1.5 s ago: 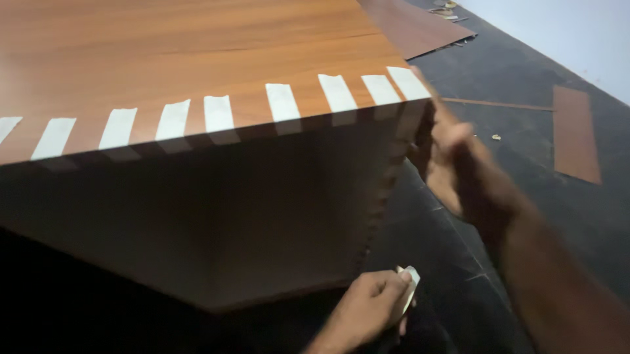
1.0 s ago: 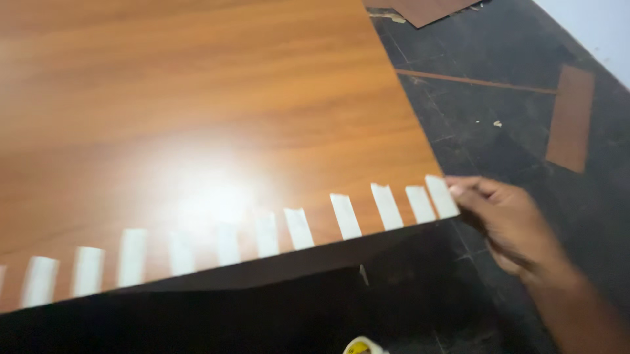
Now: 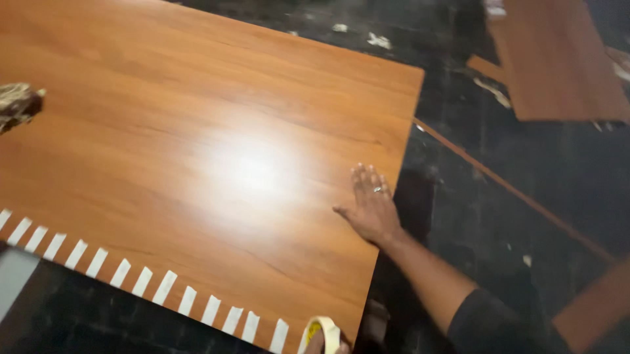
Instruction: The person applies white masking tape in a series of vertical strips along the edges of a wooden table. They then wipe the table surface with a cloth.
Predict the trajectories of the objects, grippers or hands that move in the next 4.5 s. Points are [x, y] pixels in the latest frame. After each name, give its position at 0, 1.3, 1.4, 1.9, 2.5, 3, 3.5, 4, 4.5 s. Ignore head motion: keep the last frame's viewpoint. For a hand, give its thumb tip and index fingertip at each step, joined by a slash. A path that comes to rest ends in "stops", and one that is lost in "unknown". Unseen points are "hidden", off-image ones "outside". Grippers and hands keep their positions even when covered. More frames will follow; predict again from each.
roll of white masking tape: [320, 336] outside outside outside [303, 344] [322, 302] [315, 339] [298, 336] [309, 333]
left hand: [350, 325]/[343, 315] outside outside outside [287, 349]/[299, 339] [315, 299]/[295, 296] outside/[331, 344] outside/[314, 335] [297, 338]/[308, 321]
right hand: [336, 207]/[359, 169] outside outside [245, 345]/[222, 343] outside [281, 353]/outside [285, 323]/[287, 311] [239, 335]/[233, 318] [283, 344]/[259, 346]

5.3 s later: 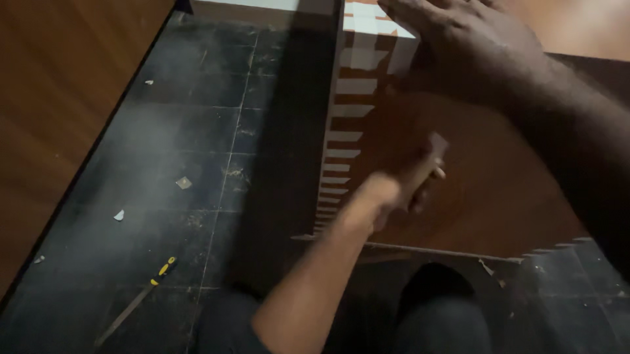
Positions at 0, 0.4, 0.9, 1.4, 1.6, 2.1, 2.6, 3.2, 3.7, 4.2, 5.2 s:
roll of white masking tape: [421, 179] [445, 115] [415, 108] [409, 161] [411, 161] [420, 168] [417, 154] [412, 106] [418, 106] [415, 146] [430, 158]
left hand: [426, 164]/[436, 180] [460, 143]/[452, 154] [425, 96]/[442, 120] [399, 135]/[397, 149] [402, 131]/[409, 161] [405, 131]/[423, 162] [431, 173]/[432, 175] [424, 91]/[431, 119] [426, 96]/[440, 119] [410, 117]/[421, 138] [453, 151]/[449, 153]
right hand: [398, 92]/[388, 3] [452, 72]/[451, 42] [432, 45]/[442, 23] [416, 68]/[410, 31] [413, 72]/[413, 24] [422, 99]/[410, 20] [417, 97]/outside outside [431, 1]/[447, 3] [441, 45]/outside [434, 86]/outside

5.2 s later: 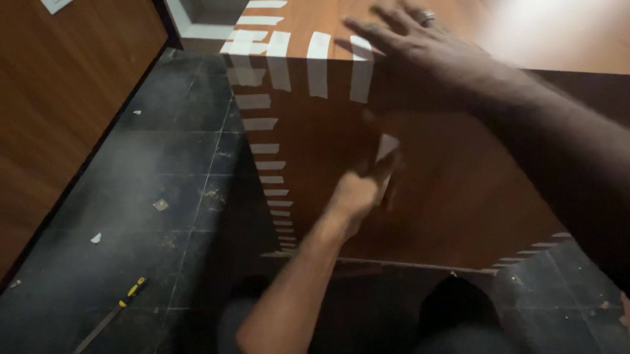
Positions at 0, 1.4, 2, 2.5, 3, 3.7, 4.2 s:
roll of white masking tape: [384, 175] [408, 161] [419, 159] [402, 153] [423, 185] [453, 156] [434, 130]
left hand: [402, 169]/[403, 170] [404, 127]/[417, 149] [396, 124]/[412, 141] [391, 119]/[402, 137] [448, 201]/[439, 181] [468, 168]/[463, 179] [451, 121]/[460, 140]
right hand: [376, 111]/[356, 24] [416, 79]/[417, 27] [406, 96]/[412, 25] [405, 94]/[411, 27] [411, 112]/[410, 16] [460, 107]/[465, 99] [431, 59]/[443, 36]

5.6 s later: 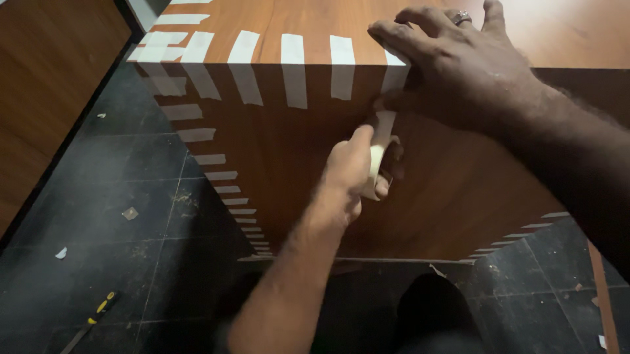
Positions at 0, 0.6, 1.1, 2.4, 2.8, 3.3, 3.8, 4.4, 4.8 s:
roll of white masking tape: [375, 171] [417, 224] [423, 138] [435, 162] [430, 159] [455, 172] [458, 124] [464, 126] [462, 165]
left hand: [368, 135]/[392, 150] [429, 201]/[431, 231] [438, 159]/[443, 164] [432, 127]/[452, 150] [426, 118]/[441, 136] [481, 184]/[478, 177] [490, 117]/[488, 142] [467, 112]/[487, 132] [458, 127]/[477, 155]
right hand: [389, 105]/[381, 29] [393, 84]/[393, 4] [435, 136]/[431, 99] [453, 70]/[447, 18] [444, 93]/[430, 19] [459, 92]/outside [476, 37]/[492, 26] unknown

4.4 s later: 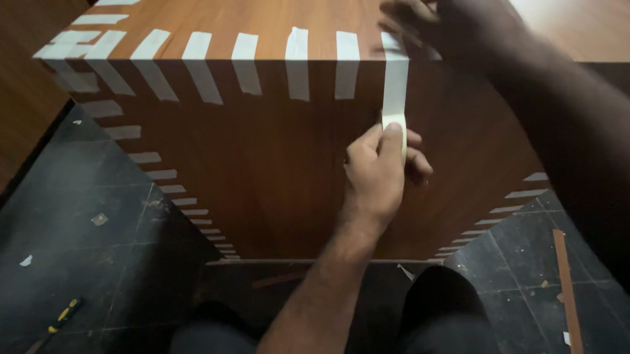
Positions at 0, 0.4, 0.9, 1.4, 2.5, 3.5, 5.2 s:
roll of white masking tape: [394, 137] [401, 175] [387, 170] [404, 163] [412, 144] [421, 171] [465, 166]
left hand: [393, 123]/[419, 142] [394, 137]/[416, 165] [378, 131]/[406, 149] [433, 178]/[432, 176] [413, 125]/[430, 144] [413, 136]/[433, 158] [471, 137]/[484, 168]

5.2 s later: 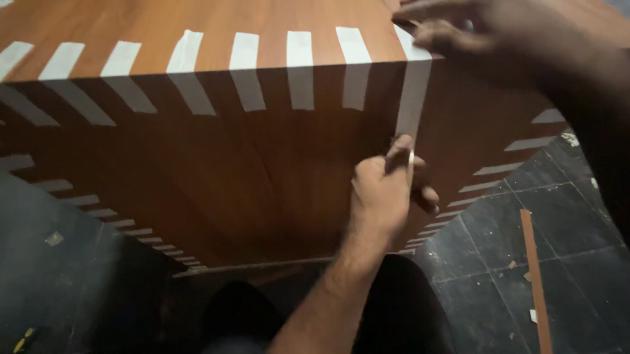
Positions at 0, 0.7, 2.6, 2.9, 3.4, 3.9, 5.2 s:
roll of white masking tape: [405, 171] [389, 200] [421, 150] [424, 167] [418, 163] [455, 160] [466, 131]
left hand: [408, 141]/[424, 172] [385, 166]/[409, 192] [421, 124]/[439, 150] [416, 130]/[437, 154] [405, 130]/[429, 145] [485, 170]/[473, 172] [470, 113]/[486, 136]

